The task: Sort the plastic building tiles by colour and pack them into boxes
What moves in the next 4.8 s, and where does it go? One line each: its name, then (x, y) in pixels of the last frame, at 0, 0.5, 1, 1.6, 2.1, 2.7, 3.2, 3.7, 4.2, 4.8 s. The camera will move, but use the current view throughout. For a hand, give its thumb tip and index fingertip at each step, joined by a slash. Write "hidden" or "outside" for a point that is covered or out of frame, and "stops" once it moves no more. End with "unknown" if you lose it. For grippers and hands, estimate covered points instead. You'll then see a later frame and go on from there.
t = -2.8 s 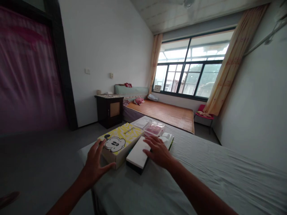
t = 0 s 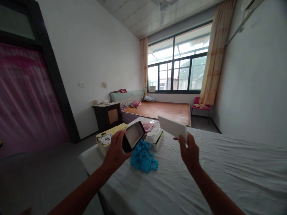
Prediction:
small black box: (134, 136) (153, 138) (165, 133) (180, 129) stops
flat white box lid: (173, 128) (151, 147) (161, 140) (178, 130) stops
small white tray box: (156, 143) (156, 143) (156, 143) (156, 143) (156, 143) (151, 142) (156, 138) (138, 136) (132, 140) (136, 135)
moulded white plastic cover: (154, 135) (154, 135) (154, 135) (154, 135) (154, 135) (152, 133) (173, 137) (178, 141) (179, 141) (177, 142)
bunch of lime green tiles: hidden hidden hidden hidden hidden hidden (157, 136) (135, 130) (141, 142) (149, 151)
left hand: (131, 148)/(129, 132) (153, 153)/(141, 137) (163, 148)/(151, 132) (131, 145)/(133, 137) (128, 144)/(131, 141) (154, 148)/(146, 134) (158, 146)/(150, 132) (135, 141)/(130, 125) (135, 153)/(138, 135) (146, 141)/(151, 139)
right hand: (180, 139)/(180, 134) (154, 157)/(152, 144) (169, 136)/(166, 139) (183, 125)/(183, 127) (157, 136)/(155, 131) (151, 137)/(152, 130) (173, 138)/(176, 134) (180, 141)/(182, 137) (181, 142)/(182, 137) (178, 146)/(180, 139)

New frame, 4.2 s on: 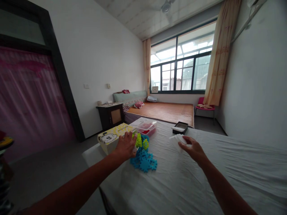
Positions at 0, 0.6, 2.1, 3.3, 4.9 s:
small white tray box: (131, 139) (135, 135) (177, 159) (184, 135) hidden
moulded white plastic cover: (178, 141) (177, 142) (178, 153) (183, 132) hidden
bunch of lime green tiles: (141, 142) (149, 151) stops
clear plastic lid: (147, 125) (147, 125) (147, 125) (147, 125) (183, 137)
left hand: (135, 152)/(137, 135) (145, 141)/(150, 138) (156, 160)/(160, 148) (127, 133)/(130, 130) (150, 124)/(150, 125)
right hand: (180, 143)/(182, 137) (177, 146)/(180, 139) (181, 153)/(182, 148) (178, 122)/(176, 120) (193, 126)/(193, 127)

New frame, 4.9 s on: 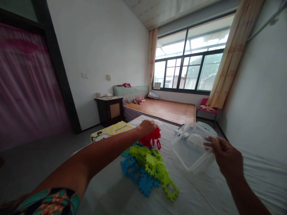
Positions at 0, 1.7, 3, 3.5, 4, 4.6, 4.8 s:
clear plastic container: (151, 129) (216, 158) (202, 141) stops
clear plastic lid: (194, 148) (285, 125) (203, 136) stops
bunch of red tiles: (152, 137) (157, 150) stops
white phone box lid: (137, 123) (137, 123) (137, 123) (139, 123) (141, 123) (170, 135) (169, 139)
white phone box base: hidden hidden hidden hidden (142, 126) (172, 141) (171, 143)
left hand: (153, 127)/(154, 128) (200, 143)/(198, 142) (181, 127)/(180, 125) (157, 117)/(155, 116) (145, 124)/(142, 119) (170, 137)/(165, 135) (168, 140)/(165, 139)
right hand: (213, 139)/(210, 138) outside (227, 160)/(222, 145) (214, 149)/(216, 136) (192, 150)/(189, 140) (173, 137)/(168, 134) (172, 140)/(168, 138)

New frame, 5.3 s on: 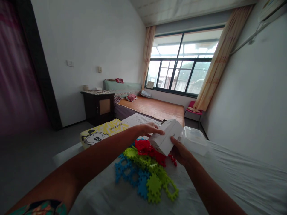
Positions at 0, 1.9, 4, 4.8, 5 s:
white phone box lid: (166, 136) (151, 124) hidden (222, 152) (222, 152)
white phone box base: (169, 142) (176, 139) hidden (222, 158) (222, 158)
yellow cartoon shoebox lid: (104, 133) (104, 133) (104, 133) (121, 147) (117, 151)
white cardboard shoebox: (109, 146) (109, 146) (109, 146) (105, 140) (107, 140)
left hand: (165, 134)/(162, 134) (152, 125)/(149, 121) (90, 158)/(79, 140) (90, 135)/(94, 130) (94, 132)/(94, 130)
right hand: (171, 138)/(167, 136) (182, 136)/(175, 134) (200, 135)/(195, 129) (131, 128)/(138, 114) (132, 131)/(122, 122)

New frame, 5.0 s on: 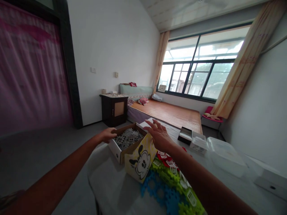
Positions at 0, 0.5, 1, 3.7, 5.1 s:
yellow cartoon shoebox lid: (142, 158) (187, 136) (266, 166) hidden outside
white cardboard shoebox: (127, 143) (129, 138) (159, 132) outside outside
bunch of grey tiles: (128, 139) (129, 134) (157, 131) (180, 158) (180, 158)
left hand: (117, 135)/(117, 132) (123, 128)/(119, 129) (148, 128)/(154, 121) outside outside
right hand: (156, 137)/(147, 127) (210, 140)/(204, 135) outside unknown

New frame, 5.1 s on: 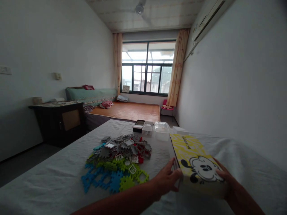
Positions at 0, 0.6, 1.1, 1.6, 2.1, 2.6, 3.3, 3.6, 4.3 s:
bunch of red tiles: (140, 152) (140, 152) (140, 152) (140, 152) (125, 155) (126, 146) stops
bunch of white tiles: (130, 158) (130, 158) (130, 158) (130, 158) (114, 157) (109, 150) stops
yellow cartoon shoebox lid: (196, 160) (199, 145) (200, 137) stops
white cardboard shoebox: (195, 182) (197, 159) (199, 146) stops
bunch of grey tiles: (119, 148) (119, 148) (119, 148) (119, 149) (111, 144) (105, 148) (105, 150) (113, 151) (131, 154)

